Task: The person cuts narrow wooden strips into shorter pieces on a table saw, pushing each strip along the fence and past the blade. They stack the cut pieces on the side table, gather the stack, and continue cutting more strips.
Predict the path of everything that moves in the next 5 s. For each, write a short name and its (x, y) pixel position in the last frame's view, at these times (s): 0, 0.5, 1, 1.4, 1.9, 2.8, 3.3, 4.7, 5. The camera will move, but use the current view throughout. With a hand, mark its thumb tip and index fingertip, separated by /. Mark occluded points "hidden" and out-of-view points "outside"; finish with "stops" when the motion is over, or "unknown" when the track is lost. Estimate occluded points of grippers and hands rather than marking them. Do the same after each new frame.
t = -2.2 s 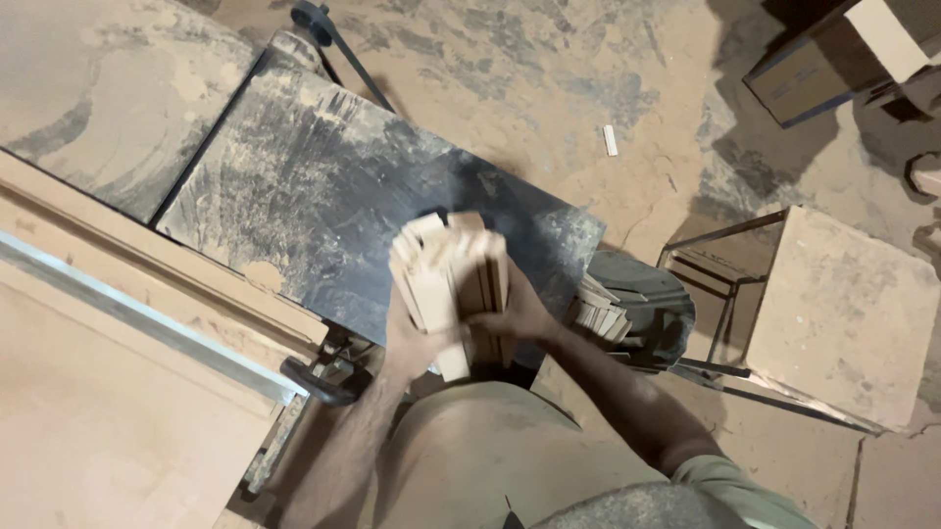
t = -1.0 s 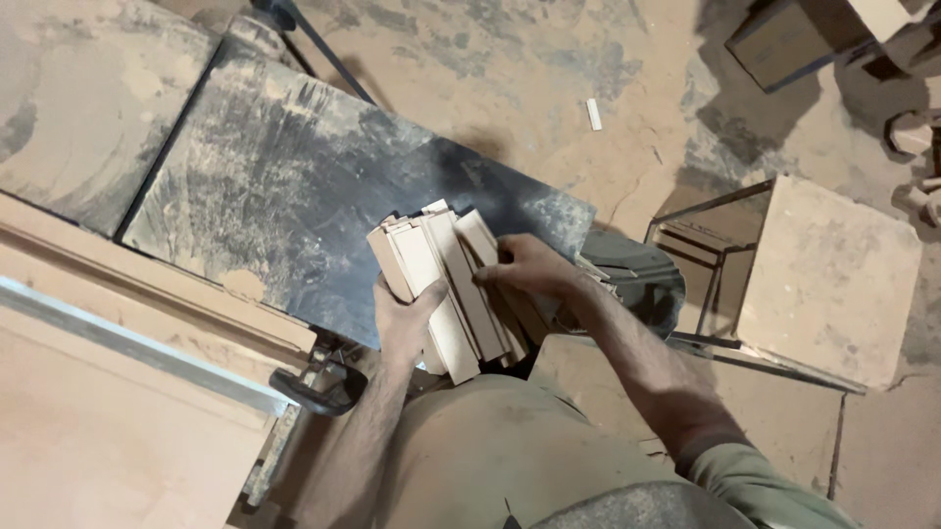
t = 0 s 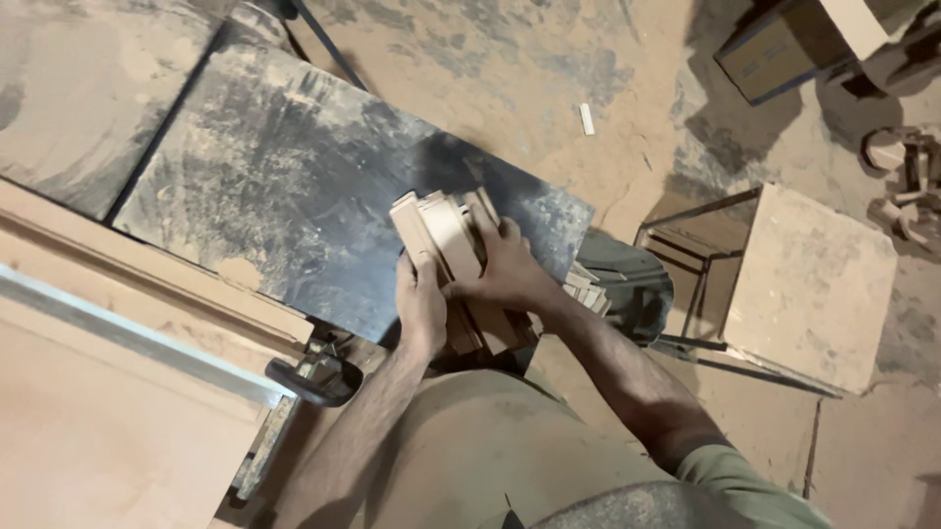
bundle of wooden strips: (462, 267) (441, 270) (454, 260) (452, 247) (462, 244) (469, 249) (439, 262) (430, 246) (431, 244)
narrow wooden strip: hidden (409, 301) (360, 355) (207, 371) (244, 339) (51, 258) hidden hidden hidden
left hand: (424, 258)/(419, 243) (412, 287)/(402, 282) (350, 359)/(341, 354) (233, 385)/(236, 372) (279, 362)/(217, 336) (66, 274)/outside (341, 257)/(349, 250) (224, 392)/(196, 362) (215, 359)/(197, 336)
right hand: (450, 295)/(479, 203) (430, 303)/(454, 190) (423, 301)/(447, 187) (424, 288)/(438, 174) (443, 281)/(453, 171) (453, 286)/(475, 178) (425, 283)/(445, 167) (414, 262)/(419, 156) (415, 264)/(418, 150)

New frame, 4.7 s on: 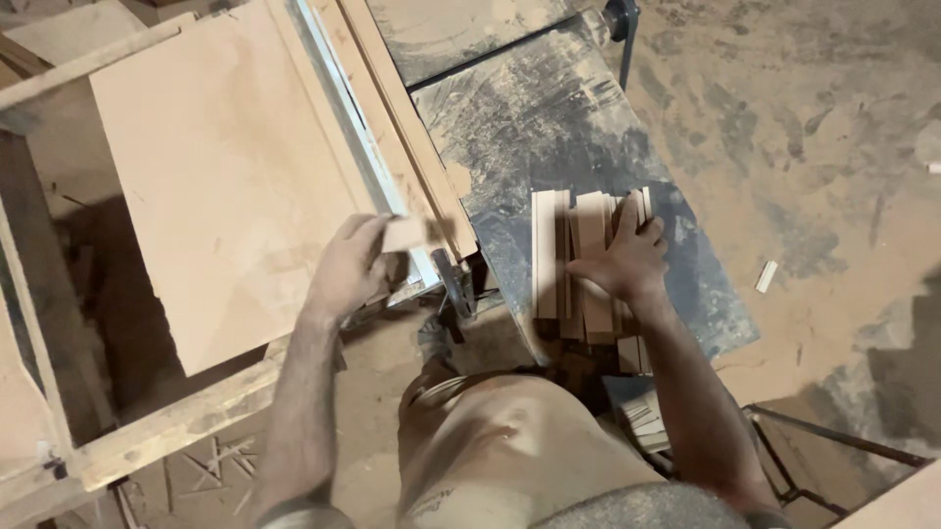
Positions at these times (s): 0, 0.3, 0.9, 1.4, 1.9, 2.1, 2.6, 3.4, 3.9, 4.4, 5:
bundle of wooden strips: (591, 267) (595, 266) (607, 278) (608, 290) (592, 291) (584, 279) (584, 275) (597, 270) (603, 275) (613, 288) (596, 282)
narrow wooden strip: (400, 235) (390, 225) (388, 198) (344, 95) (322, 49) (311, 26) (311, 26) (311, 26) (311, 26) (311, 26) hidden
narrow wooden strip: hidden hidden hidden hidden hidden hidden (535, 266) (386, 224) (410, 228) (366, 137) (337, 77)
left hand: (386, 250)/(387, 217) (392, 226)/(395, 203) (408, 215)/(394, 193) (368, 110)/(348, 91) (371, 58)/(361, 44) (506, 233)/(506, 208) (536, 291)/(521, 232) (396, 229)/(385, 231) (413, 225)/(400, 202) (375, 150)/(363, 125) (334, 13)/(333, 17)
right hand: (570, 269)/(638, 196) (572, 270)/(645, 191) (586, 286)/(659, 205) (596, 297)/(666, 214) (586, 294)/(670, 218) (582, 280)/(665, 205) (565, 283)/(638, 202) (569, 265)/(636, 187) (579, 272)/(648, 193) (590, 287)/(662, 215) (581, 279)/(661, 207)

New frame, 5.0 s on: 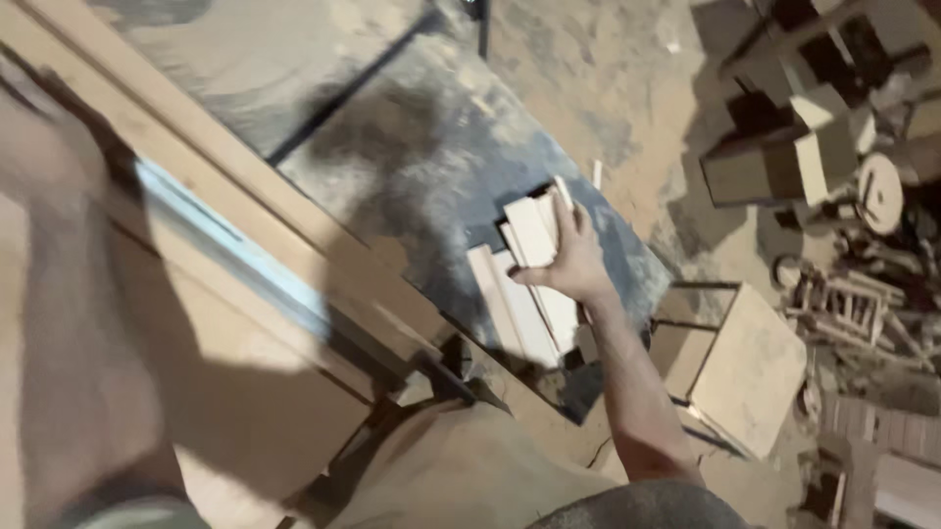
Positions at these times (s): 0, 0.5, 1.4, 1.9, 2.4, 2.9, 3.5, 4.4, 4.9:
bundle of wooden strips: (529, 279) (527, 275) (530, 265) (535, 267) (547, 270) (538, 276) (532, 259) (521, 255) (536, 262)
narrow wooden strip: (155, 184) (64, 119) (64, 119) hidden hidden hidden hidden hidden hidden
narrow wooden strip: hidden (471, 273) (310, 315) (309, 290) (172, 183) (139, 163) (76, 125) stops
narrow wooden strip: hidden hidden hidden hidden hidden hidden (496, 254) (301, 353) (321, 306)
left hand: (53, 55)/(49, 57) (483, 291)/(464, 248) (324, 341)/(308, 328) (313, 288)/(284, 266) (185, 189)/(145, 160) unknown
right hand: (516, 283)/(559, 190) (501, 269)/(550, 180) (495, 264)/(534, 171) (506, 267)/(543, 178) (520, 276)/(562, 191) (511, 273)/(558, 185) (528, 246)/(544, 201) (495, 276)/(533, 187) (511, 285)/(547, 193)

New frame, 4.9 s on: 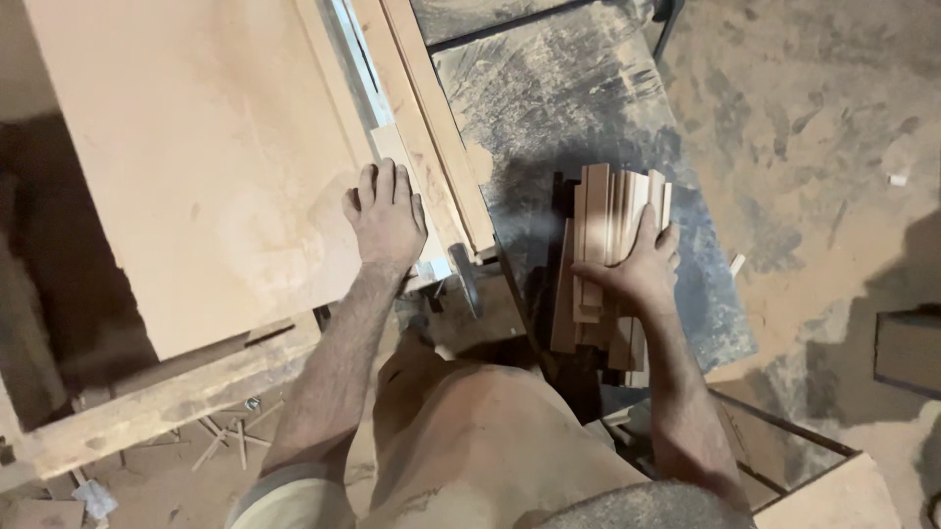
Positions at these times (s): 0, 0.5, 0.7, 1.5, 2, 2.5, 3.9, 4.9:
bundle of wooden strips: (612, 264) (622, 280) (625, 283) (607, 265) (610, 250) (612, 248) (619, 270) (608, 246)
narrow wooden strip: (407, 194) (366, 86) (344, 14) outside outside outside hidden hidden
narrow wooden strip: hidden hidden hidden (565, 288) (536, 293) (382, 214) hidden outside
left hand: (416, 200)/(398, 168) (375, 101)/(360, 70) (347, 22)/outside (563, 317)/(567, 270) (536, 305)/(534, 259) (391, 228)/(371, 202) outside (425, 190)/(418, 167)
right hand: (576, 273)/(656, 204) (586, 296)/(669, 232) (587, 298)/(675, 239) (575, 276)/(665, 212) (575, 258)/(638, 200) (573, 252)/(655, 182) (589, 284)/(677, 225) (579, 244)/(654, 183)

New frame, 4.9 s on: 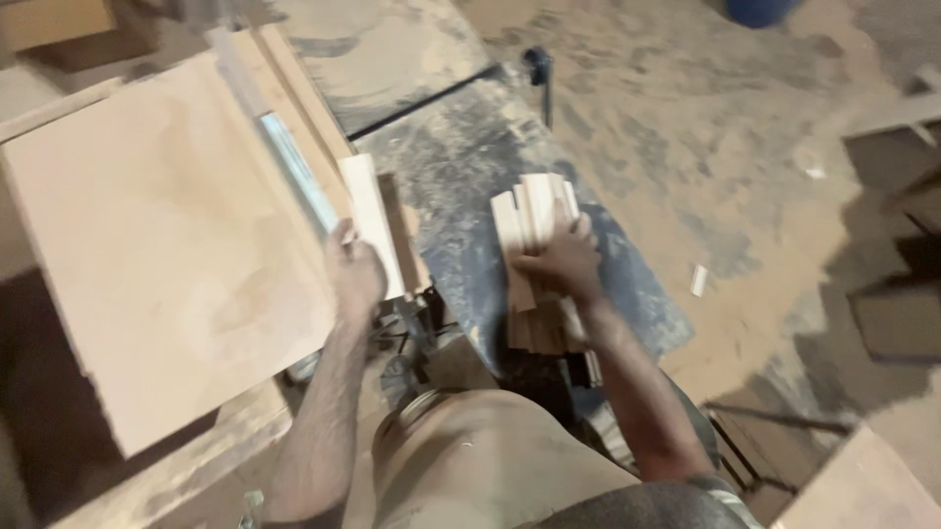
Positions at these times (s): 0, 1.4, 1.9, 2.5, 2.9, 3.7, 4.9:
bundle of wooden strips: (541, 262) (563, 276) (543, 271) (541, 259) (537, 260) (548, 270) (544, 271)
narrow wooden strip: (373, 226) (274, 115) (239, 72) (239, 72) (239, 72) hidden hidden
narrow wooden strip: hidden (519, 254) (499, 245) (489, 243) (337, 291) (353, 264) (243, 92)
left hand: (365, 246)/(356, 228) (275, 105)/(262, 90) (434, 193)/(422, 185) (494, 264)/(484, 215) (340, 287)/(331, 249) (364, 267)/(346, 246) (436, 200)/(430, 196)
right hand: (514, 265)/(566, 198) (540, 286)/(592, 224) (527, 268)/(578, 204) (510, 247)/(569, 190) (509, 256)/(556, 188) (519, 259)/(563, 192) (520, 269)/(572, 203)

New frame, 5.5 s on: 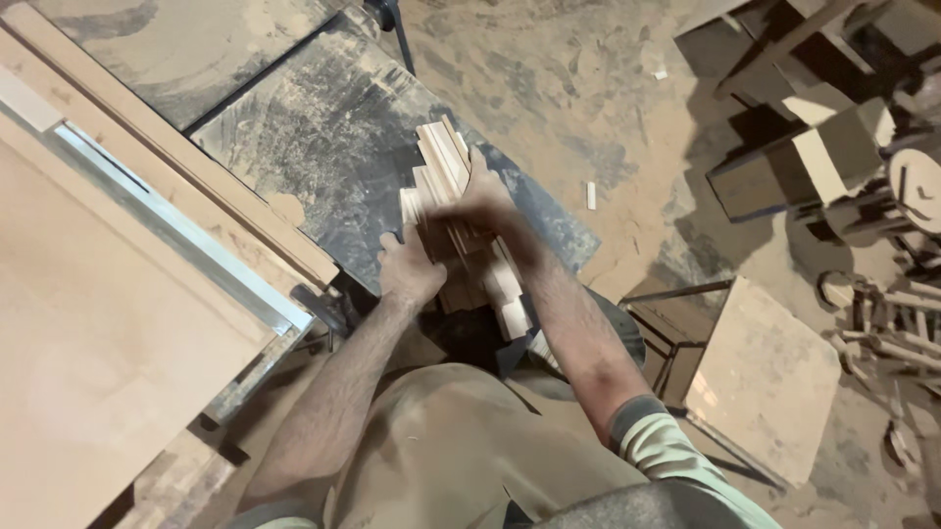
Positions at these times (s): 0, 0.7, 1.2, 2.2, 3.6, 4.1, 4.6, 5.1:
bundle of wooden strips: (459, 228) (437, 237) (436, 244) (438, 275) (420, 277) (417, 270) (421, 273) (424, 277)
left hand: (440, 267)/(409, 228) (424, 220)/(382, 212) (450, 230)/(393, 206) (425, 287)/(394, 264) (402, 283)/(381, 265) (411, 274)/(392, 263) (414, 277)/(388, 248) (409, 280)/(378, 249)
right hand: (433, 214)/(475, 144) (436, 209)/(445, 183) (458, 211)/(463, 216) (469, 297)/(478, 294) (447, 267)/(439, 270) (435, 270)/(429, 274) (442, 265)/(427, 274) (441, 280)/(428, 280)

